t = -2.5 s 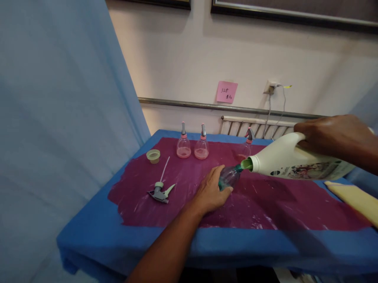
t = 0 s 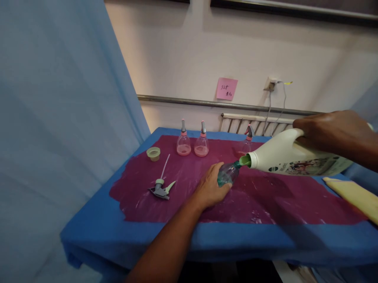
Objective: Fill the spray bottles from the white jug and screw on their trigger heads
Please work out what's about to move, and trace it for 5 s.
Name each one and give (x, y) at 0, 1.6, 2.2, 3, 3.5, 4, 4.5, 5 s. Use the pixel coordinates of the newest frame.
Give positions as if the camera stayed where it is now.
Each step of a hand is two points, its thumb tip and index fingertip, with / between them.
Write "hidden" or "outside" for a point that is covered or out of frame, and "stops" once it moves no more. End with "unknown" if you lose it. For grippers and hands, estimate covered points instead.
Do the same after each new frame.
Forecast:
grey and green trigger head: (161, 189) (161, 189) (162, 193) (184, 155) (210, 136) (221, 148) (224, 146) (224, 152)
left hand: (229, 185)/(224, 164) (216, 163)/(214, 156) (148, 207)/(168, 188) (194, 160)/(192, 153) (224, 137)/(219, 142) (232, 145)/(226, 156) (235, 155)/(225, 146) (229, 157)/(227, 154)

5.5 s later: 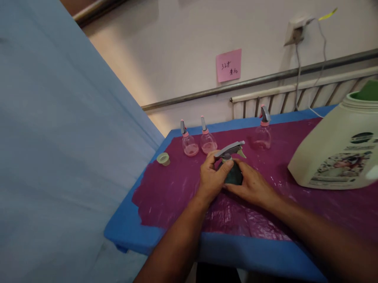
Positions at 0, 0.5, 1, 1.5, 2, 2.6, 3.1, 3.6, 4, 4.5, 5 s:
green spray bottle: (233, 173) (232, 172) (234, 172) (234, 173) (235, 177) (235, 173) (235, 171) (235, 173) (228, 179) (227, 175) (228, 143)
grey and green trigger head: (229, 150) (233, 154) (232, 154) (230, 154) (230, 157) (228, 156) (228, 155) (228, 156) (224, 156) (220, 148) (227, 124)
left hand: (232, 161)/(228, 154) (228, 158)/(227, 153) (226, 158)/(226, 152) (231, 158)/(227, 154) (232, 162)/(227, 158) (232, 161)/(225, 153) (232, 158)/(229, 153) (230, 162)/(228, 155) (221, 160)/(222, 151) (203, 157)/(203, 147) (201, 155)/(199, 147)
right hand: (226, 183)/(228, 164) (227, 182)/(226, 163) (227, 183)/(228, 164) (227, 182)/(228, 165) (227, 184)/(226, 167) (229, 181)/(227, 164) (228, 180)/(228, 164) (228, 185)/(227, 159) (226, 172)/(222, 161) (219, 161)/(223, 156) (223, 131)/(230, 131)

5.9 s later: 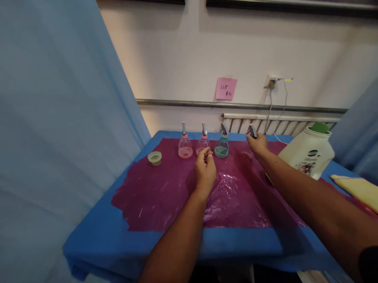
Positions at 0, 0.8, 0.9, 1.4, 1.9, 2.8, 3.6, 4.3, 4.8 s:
clear pink spray bottle: (250, 148) (234, 170) (235, 171) (235, 171) (234, 172) (234, 172) (236, 172) (235, 169) (234, 169)
grey and pink trigger head: (252, 131) (231, 152) (232, 152) (229, 151) (228, 152) (228, 152) (228, 149) (225, 143) (197, 173)
left hand: (210, 154)/(209, 148) (238, 163)/(233, 153) (238, 163)/(234, 153) (238, 159)/(232, 156) (236, 159)/(231, 156) (236, 159)/(232, 156) (239, 156)/(233, 153) (240, 146)/(231, 143) (206, 179)/(202, 170)
right hand: (247, 135)/(248, 136) (231, 165)/(229, 155) (231, 169)/(230, 154) (231, 177)/(226, 160) (229, 178)/(228, 163) (228, 177)/(229, 163) (235, 179)/(228, 153) (230, 175)/(231, 161) (230, 175)/(230, 160)

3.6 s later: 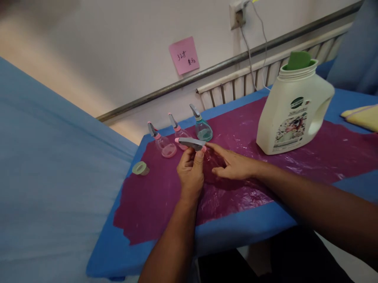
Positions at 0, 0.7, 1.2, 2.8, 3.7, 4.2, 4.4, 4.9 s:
white detergent jug: (294, 108) (294, 108) (294, 108) (294, 108) (288, 117) (280, 130) (279, 132) (291, 129)
grey and pink trigger head: (191, 145) (169, 149) (169, 182) (156, 210) stops
left hand: (203, 150)/(201, 146) (187, 146)/(182, 142) (178, 186)/(173, 177) (219, 166)/(195, 143) (222, 173)/(206, 152) (220, 172)/(204, 155) (217, 172)/(202, 153) (218, 173)/(206, 151)
right hand: (213, 172)/(200, 144) (209, 168)/(206, 151) (209, 167)/(207, 149) (265, 121)/(264, 92) (303, 108)/(296, 111) (292, 106)/(290, 106) (287, 108)/(289, 107) (288, 101)/(294, 96)

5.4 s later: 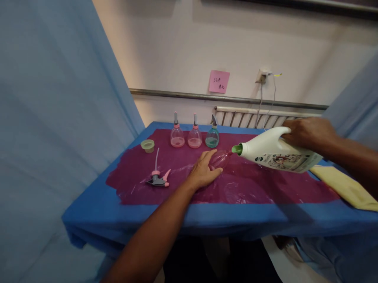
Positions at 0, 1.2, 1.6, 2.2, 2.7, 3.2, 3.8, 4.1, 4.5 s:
white detergent jug: (280, 151) (281, 143) (280, 141) (281, 140) stops
right hand: (283, 134)/(287, 134) (281, 126)/(287, 126) (279, 125)/(286, 125) (279, 125)/(285, 124) stops

